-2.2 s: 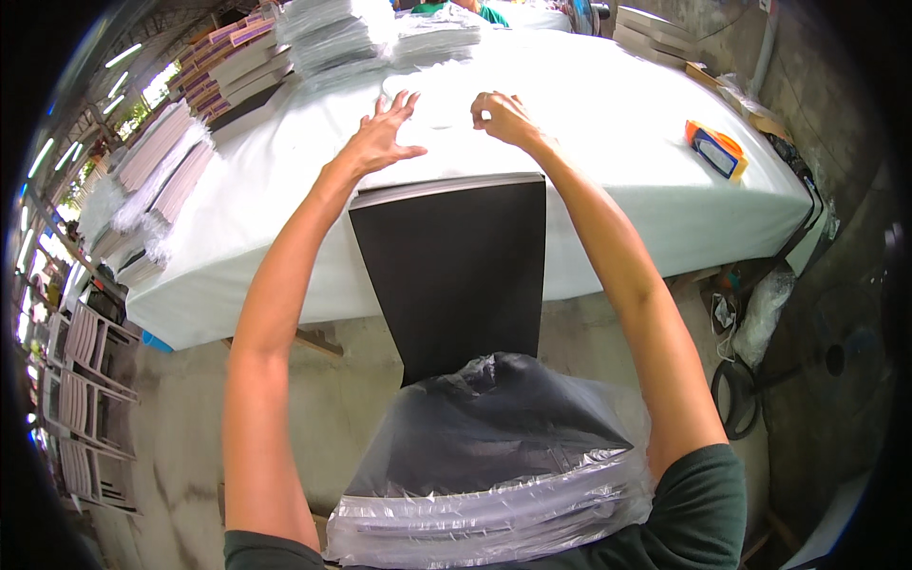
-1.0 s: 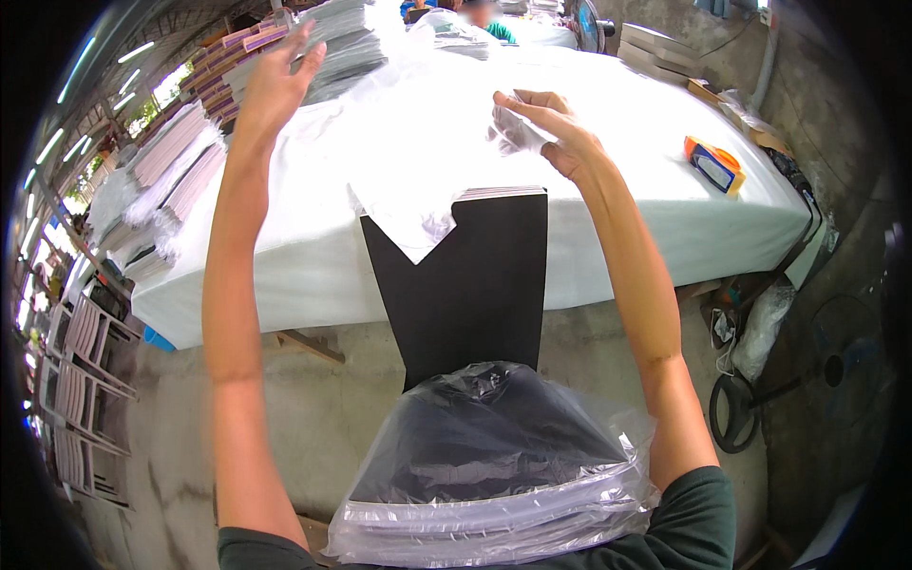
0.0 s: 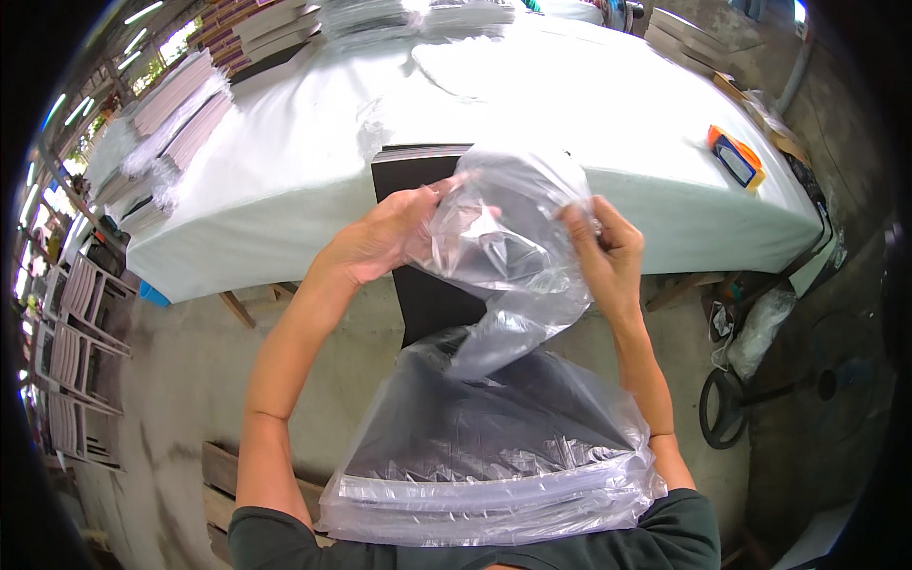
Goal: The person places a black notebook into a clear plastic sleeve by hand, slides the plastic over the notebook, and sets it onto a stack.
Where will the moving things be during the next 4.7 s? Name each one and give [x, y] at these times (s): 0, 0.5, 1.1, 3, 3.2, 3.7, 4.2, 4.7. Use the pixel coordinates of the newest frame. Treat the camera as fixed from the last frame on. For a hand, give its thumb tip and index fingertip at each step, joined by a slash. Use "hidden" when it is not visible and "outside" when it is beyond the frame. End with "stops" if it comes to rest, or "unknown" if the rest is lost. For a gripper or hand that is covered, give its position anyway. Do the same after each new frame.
black notebook: [435, 292] [435, 292] [435, 292] [435, 292] [435, 292] [470, 254] [469, 291] [477, 358]
clear plastic sleeve: [510, 249] [532, 260] [473, 257] [449, 326] [472, 333] [483, 249] [469, 276] [476, 351]
left hand: [421, 179]/[469, 179] [494, 264]/[518, 238] [497, 239]/[510, 233] [294, 293]/[329, 279] [329, 275]/[362, 270] [381, 249]/[388, 230] [372, 275]/[388, 265] [407, 349]/[408, 341]
right hand: [567, 211]/[565, 222] [603, 225]/[593, 225] [521, 275]/[514, 268] [561, 320]/[542, 317] [563, 295]/[556, 287] [587, 220]/[580, 162] [579, 250]/[576, 229] [546, 336]/[543, 334]

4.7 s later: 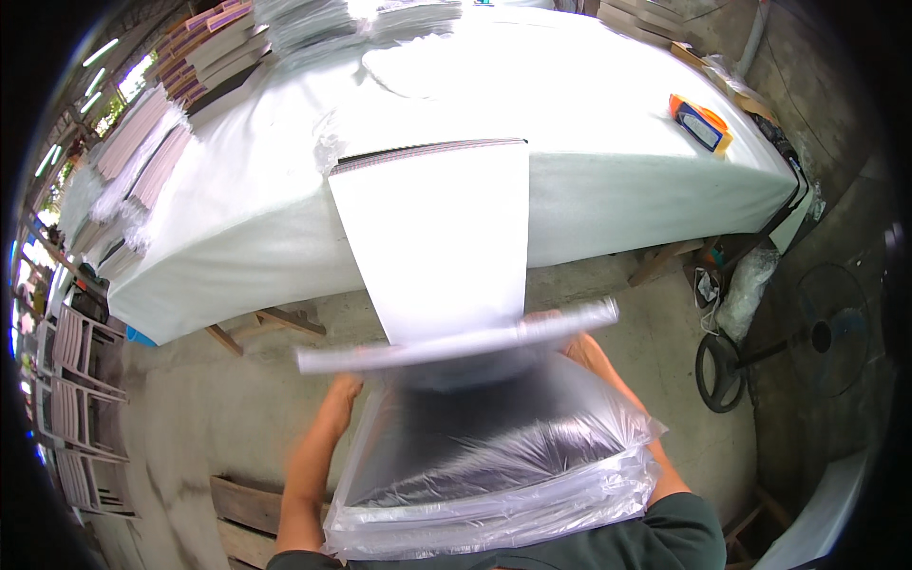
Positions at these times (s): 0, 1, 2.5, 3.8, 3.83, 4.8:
black notebook: [463, 356] [476, 388] [435, 261] [440, 252] [440, 254] [475, 433]
clear plastic sleeve: [463, 349] [476, 396] [433, 249] [432, 243] [431, 244] [475, 437]
left hand: [393, 357]/[393, 349] [404, 409]/[448, 389] [341, 265]/[291, 233] [385, 383]/[377, 370] [384, 384]/[377, 370] [381, 363]/[390, 354]
right hand: [530, 325]/[527, 324] [453, 108]/[456, 109] [527, 248]/[543, 225] [514, 289]/[531, 257] [513, 291]/[531, 257] [534, 340]/[534, 335]

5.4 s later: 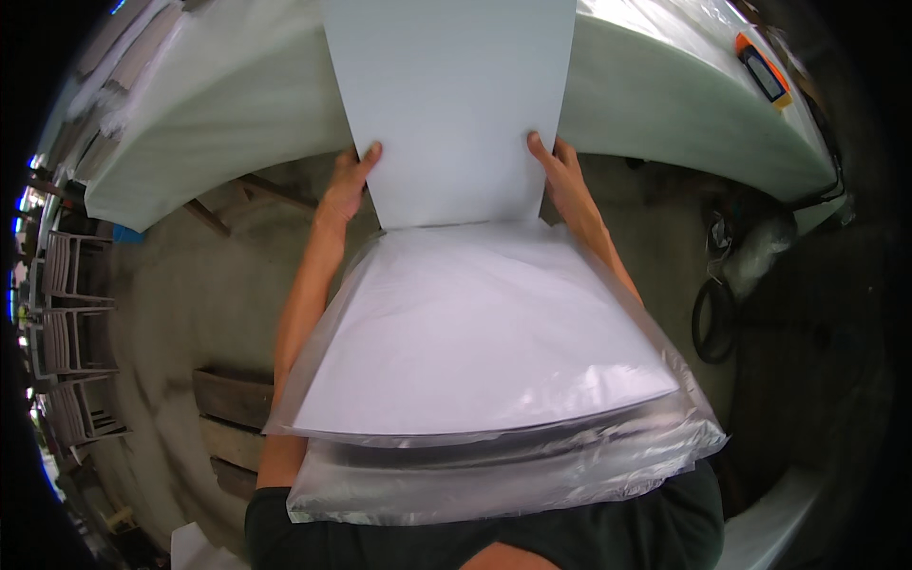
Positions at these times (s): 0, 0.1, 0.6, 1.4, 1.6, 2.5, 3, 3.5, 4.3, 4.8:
white and black notebook: [453, 111] [454, 106] [445, 87] stops
clear plastic sleeve: hidden hidden hidden hidden hidden outside outside hidden [534, 134] [368, 162]
stack of unwrapped notebooks: [453, 108] [454, 103] [446, 81] stops
left hand: [384, 144]/[383, 140] [380, 135]/[381, 129] [393, 227]/[386, 215] [349, 224]/[336, 213] [343, 124]/[334, 119] outside outside unknown
right hand: [535, 133]/[528, 131] [533, 128]/[527, 128] [523, 229]/[534, 224] [547, 204]/[557, 178] [553, 79]/[579, 59] outside outside outside outside [512, 139]/[528, 153]

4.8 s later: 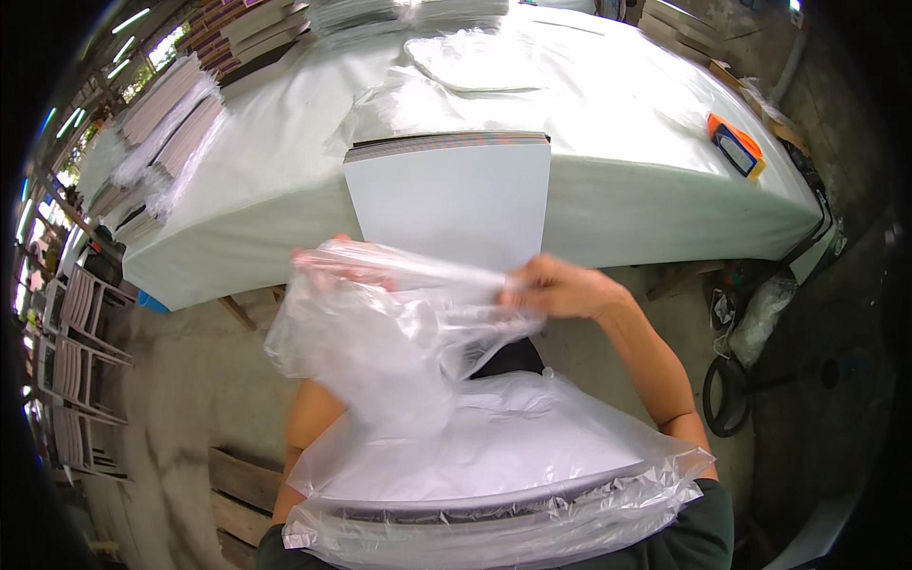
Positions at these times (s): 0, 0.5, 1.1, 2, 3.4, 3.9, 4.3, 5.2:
white and black notebook: [453, 221] [453, 221] [465, 245] [454, 279] [475, 407] stops
clear plastic sleeve: [399, 321] [356, 313] [482, 221] [446, 263] [480, 438] stops
clear plastic sleeve: hidden hidden hidden hidden [462, 98] [446, 90] [485, 66] [485, 283]
left hand: [351, 276]/[394, 232] [277, 252]/[299, 221] [386, 233]/[381, 214] [321, 261]/[351, 254] [452, 113]/[449, 64] [444, 66]/[449, 58] [492, 103]/[453, 14] [527, 198]/[561, 237]
right hand: [505, 294]/[520, 299] [549, 338]/[519, 339] [560, 180]/[567, 140] [564, 231]/[553, 221] [516, 79]/[517, 89] [494, 92]/[494, 59] [515, 24]/[511, 50] [551, 271]/[539, 236]

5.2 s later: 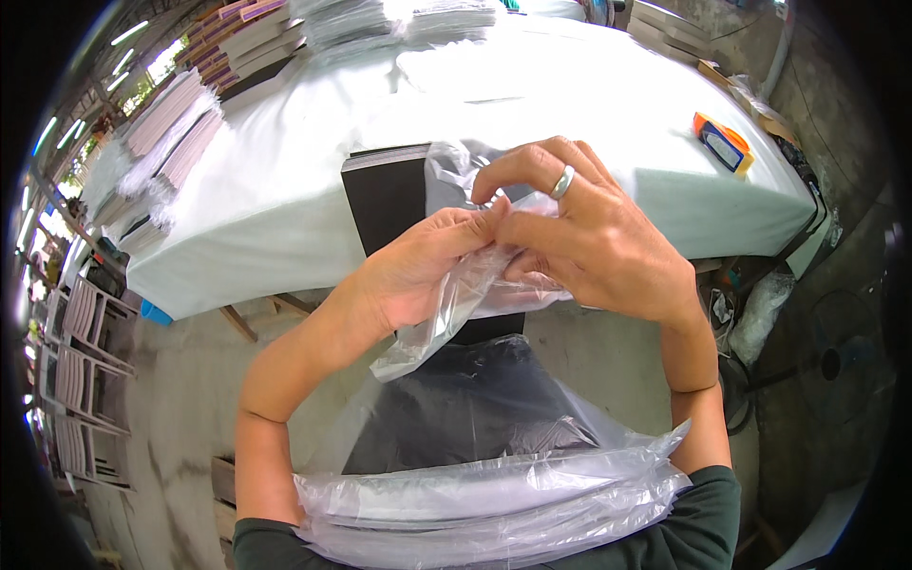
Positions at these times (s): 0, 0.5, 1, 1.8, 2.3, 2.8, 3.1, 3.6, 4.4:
black notebook: [399, 214] [399, 214] [399, 214] [399, 214] [399, 214] [421, 253] [408, 262] [449, 280] [460, 412]
clear plastic sleeve: [463, 278] [492, 335] [415, 302] [389, 296] [444, 257] [417, 233] [411, 245] [454, 255] [467, 423]
left hand: [497, 196]/[533, 232] [503, 313]/[497, 279] [297, 286]/[323, 291] [264, 252]/[294, 226] [353, 233]/[368, 226] [326, 204]/[322, 189] [320, 202]/[316, 189] [367, 296]/[381, 288] [416, 169]/[383, 91]
right hand: [523, 263]/[508, 230] [495, 230]/[520, 219] [532, 223]/[498, 225] [535, 333]/[515, 344] [540, 212]/[536, 173] [542, 195]/[543, 144] [555, 217]/[555, 174] [541, 249]/[540, 236] [558, 121]/[562, 107]

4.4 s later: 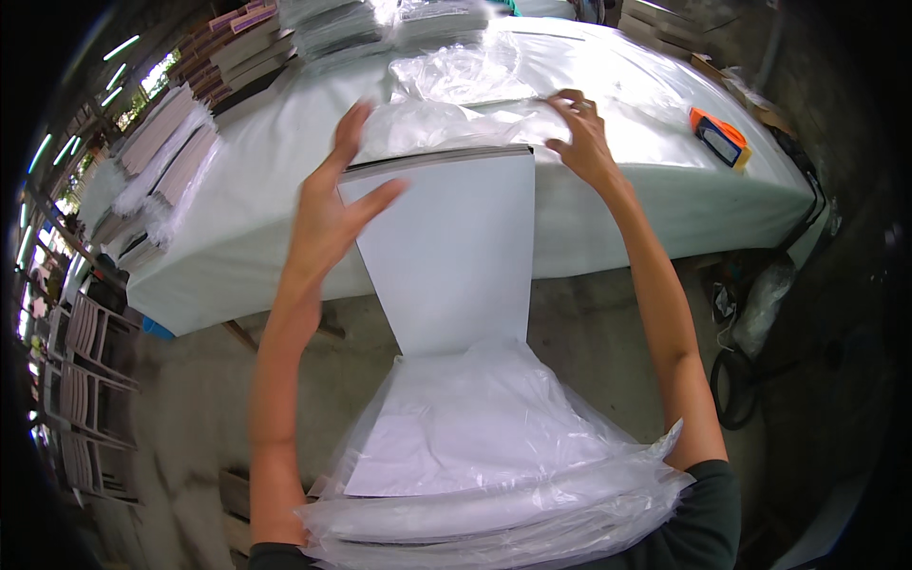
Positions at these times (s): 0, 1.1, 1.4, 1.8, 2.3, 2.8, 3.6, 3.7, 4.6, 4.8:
clear plastic sleeve: [449, 125] [411, 209] [468, 230] [458, 289] [465, 274] [465, 260] [445, 285] [441, 287] [471, 282] [454, 285]
left hand: [405, 184]/[369, 108] [387, 173]/[363, 121] [423, 262]/[409, 197] [431, 253]/[423, 269] [437, 274]/[450, 251] [429, 276]/[446, 253] [445, 257]/[458, 235] [443, 262]/[446, 226] [452, 298]/[444, 288] [498, 310]/[471, 313]
right hand: [546, 125]/[550, 111] [441, 226]/[457, 220] [505, 174]/[503, 190] [500, 249]/[503, 186] [512, 208]/[519, 243] [517, 196]/[540, 222] [466, 279]/[465, 272] [466, 277]/[462, 272] [490, 209]/[505, 207] [453, 210]/[475, 211]

